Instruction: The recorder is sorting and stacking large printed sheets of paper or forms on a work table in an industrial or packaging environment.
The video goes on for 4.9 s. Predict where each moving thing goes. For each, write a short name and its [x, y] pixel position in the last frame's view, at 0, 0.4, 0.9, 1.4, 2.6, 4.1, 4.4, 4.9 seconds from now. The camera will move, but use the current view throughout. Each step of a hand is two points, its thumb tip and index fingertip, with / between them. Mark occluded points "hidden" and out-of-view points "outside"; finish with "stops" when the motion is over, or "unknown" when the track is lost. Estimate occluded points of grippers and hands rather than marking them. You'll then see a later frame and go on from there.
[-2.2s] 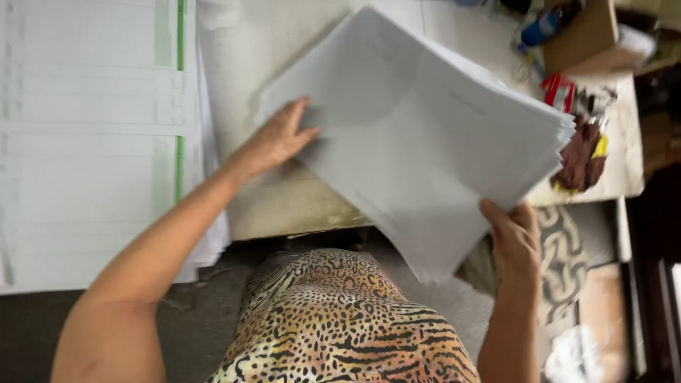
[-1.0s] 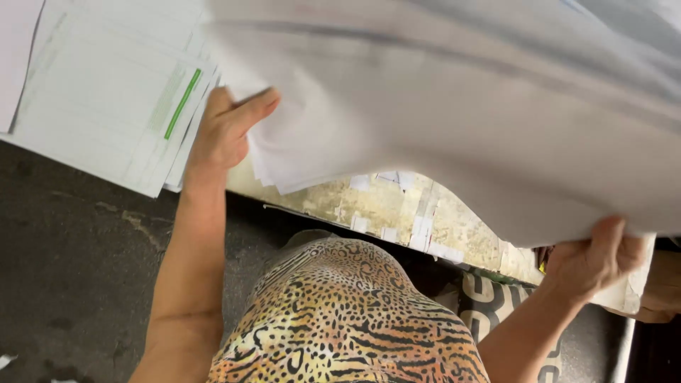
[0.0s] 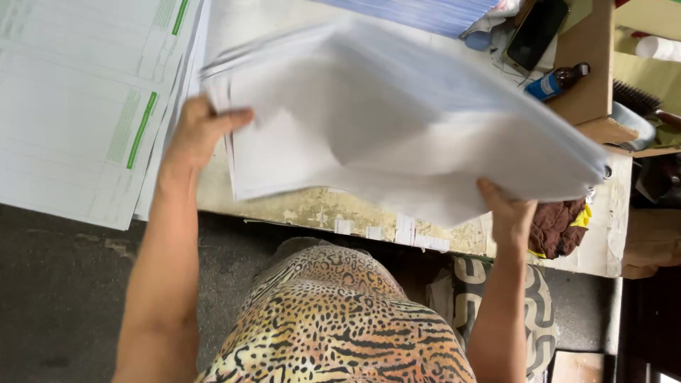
stack of white forms with black print: [394, 128] [410, 151] [369, 155] [383, 129] [417, 99] [434, 109] [423, 123] [422, 119]
left hand: [251, 116]/[251, 106] [313, 139]/[354, 129] [304, 128]/[318, 82] [281, 104]/[281, 119] [289, 53]/[285, 42] [259, 99]/[252, 131] [253, 96]/[248, 113] [275, 84]/[266, 52]
right hand: [483, 182]/[496, 170] [473, 155]/[477, 148] [422, 181]/[452, 126] [505, 146]/[505, 172] [533, 131]/[554, 103] [563, 185]/[561, 194] [566, 203]/[579, 195] [562, 182]/[580, 167]

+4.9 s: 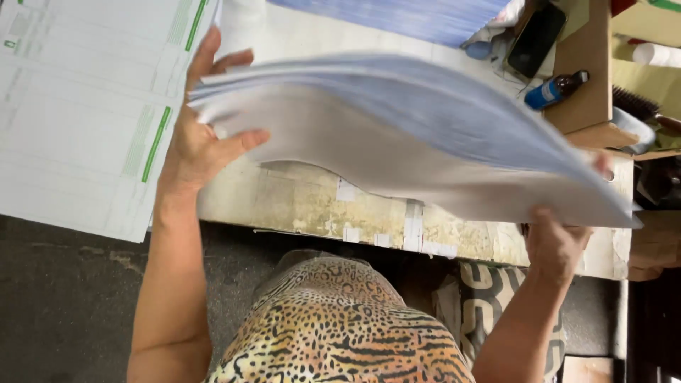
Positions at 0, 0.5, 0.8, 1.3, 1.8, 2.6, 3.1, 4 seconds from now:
stack of white forms with black print: [404, 138] [405, 144] [383, 142] [392, 151] [370, 153] [452, 92] [484, 103] [387, 164]
right hand: [546, 193]/[562, 177] [448, 229]/[446, 216] [417, 231]/[420, 226] [470, 213]/[435, 205] [413, 173]/[435, 139] [527, 142]/[516, 156] [600, 157]/[626, 145] [436, 139]/[448, 116]

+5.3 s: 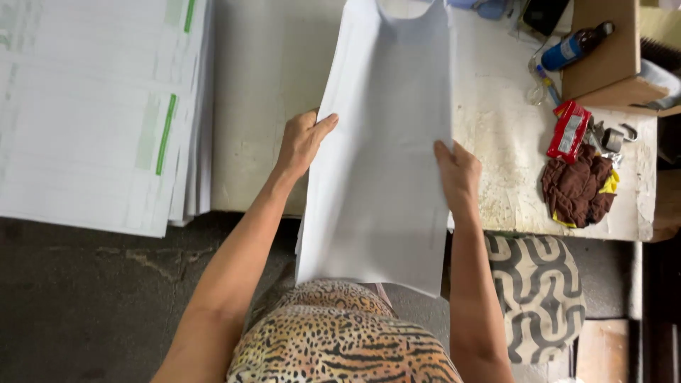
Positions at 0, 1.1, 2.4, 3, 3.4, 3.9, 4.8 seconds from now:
stack of white forms with black print: [381, 149] [453, 59] [390, 152] [396, 154] [400, 160] [394, 125] [355, 150]
left hand: [334, 117]/[325, 135] [301, 37]/[296, 6] [284, 115]/[284, 95] [288, 127]/[292, 126] [265, 158]/[257, 121] [242, 123]/[233, 97] [304, 113]/[307, 93]
right hand: [439, 146]/[436, 151] [551, 108]/[542, 110] [493, 178]/[505, 162] [491, 182]/[489, 182] [519, 213]/[550, 193] [533, 186]/[558, 175] [454, 184]/[435, 169]

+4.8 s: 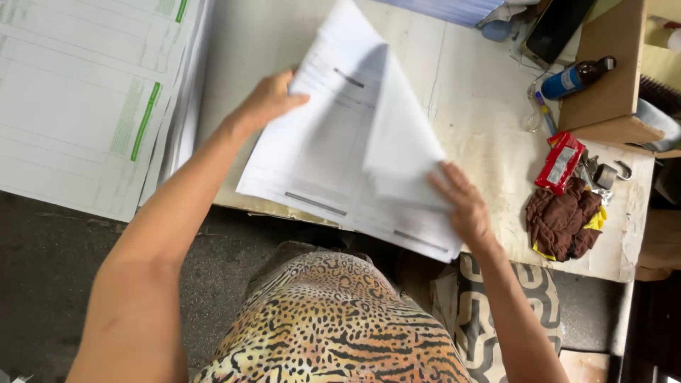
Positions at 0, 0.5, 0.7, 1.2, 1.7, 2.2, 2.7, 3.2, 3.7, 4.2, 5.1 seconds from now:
stack of white forms with black print: [356, 149] [371, 178] [370, 161] [401, 119] [391, 168] [414, 125] [397, 124] [401, 151] [388, 162] [392, 180] [509, 106]
left hand: [308, 106]/[312, 86] [277, 143]/[270, 123] [286, 134]/[283, 124] [205, 144]/[204, 150] [253, 141]/[241, 99] [281, 152]/[285, 140] [330, 181]/[336, 181] [321, 180]/[333, 184] [342, 142]/[334, 122] [386, 120]/[390, 99] [393, 69]/[397, 52]
right hand: [452, 193]/[435, 175] [471, 180]/[492, 162] [456, 181]/[462, 171] [535, 219]/[538, 225] [528, 203]/[543, 194] [539, 97]/[561, 86] [518, 167]/[492, 166] [420, 227]/[449, 199] [428, 199]/[454, 169] [451, 163]/[458, 152] [597, 189]/[629, 196]

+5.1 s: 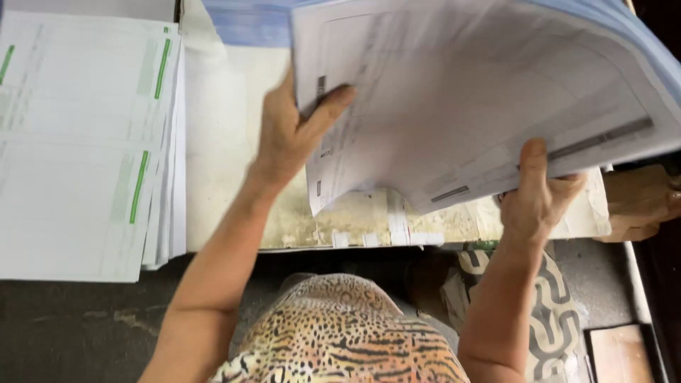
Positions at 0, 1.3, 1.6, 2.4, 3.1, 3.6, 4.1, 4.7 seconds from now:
stack of white forms with black print: [447, 101] [366, 167] [376, 170] [381, 141] [372, 152] [376, 182] [375, 197] [362, 165]
left hand: [344, 94]/[345, 81] [278, 175]/[274, 148] [311, 160]/[295, 139] [253, 146]/[241, 137] [248, 152]/[243, 138] [294, 158]/[298, 128] [296, 191]/[290, 156] [263, 167]/[266, 164]
right hand: [544, 151]/[575, 152] [519, 209]/[475, 200] [441, 169]/[455, 168] [507, 183]/[523, 167] [481, 179]/[488, 164] [452, 184]/[451, 163] [456, 183]/[459, 159] [472, 171]/[468, 176]

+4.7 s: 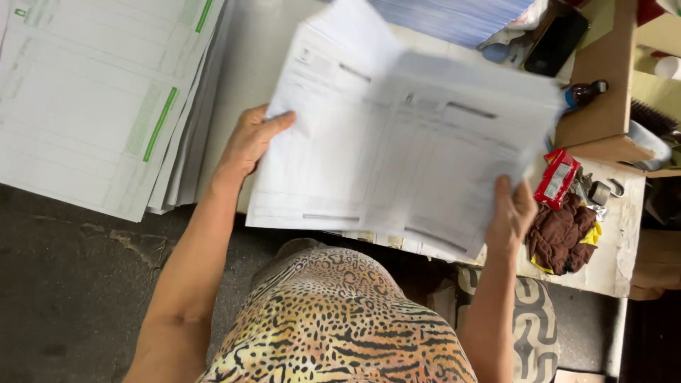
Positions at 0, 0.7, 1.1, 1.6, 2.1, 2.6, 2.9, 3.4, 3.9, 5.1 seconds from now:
stack of white forms with black print: [394, 144] [414, 154] [422, 161] [432, 153] [384, 172] [389, 170] [387, 161] [399, 147] [400, 147] hidden
left hand: [293, 116]/[296, 115] [281, 139]/[245, 53] [292, 109]/[279, 79] [296, 121]/[298, 100] [324, 126]/[337, 121] [310, 132]/[327, 110] [307, 110]/[306, 97] [275, 116]/[271, 109] [270, 118]/[254, 75] outside
right hand: [503, 181]/[497, 185] [550, 221]/[577, 206] [550, 204]/[582, 185] [528, 197]/[558, 170] [467, 182]/[468, 168] [462, 175]/[482, 154] [484, 175]/[490, 169] [541, 209]/[552, 205] [506, 199]/[532, 181] unknown

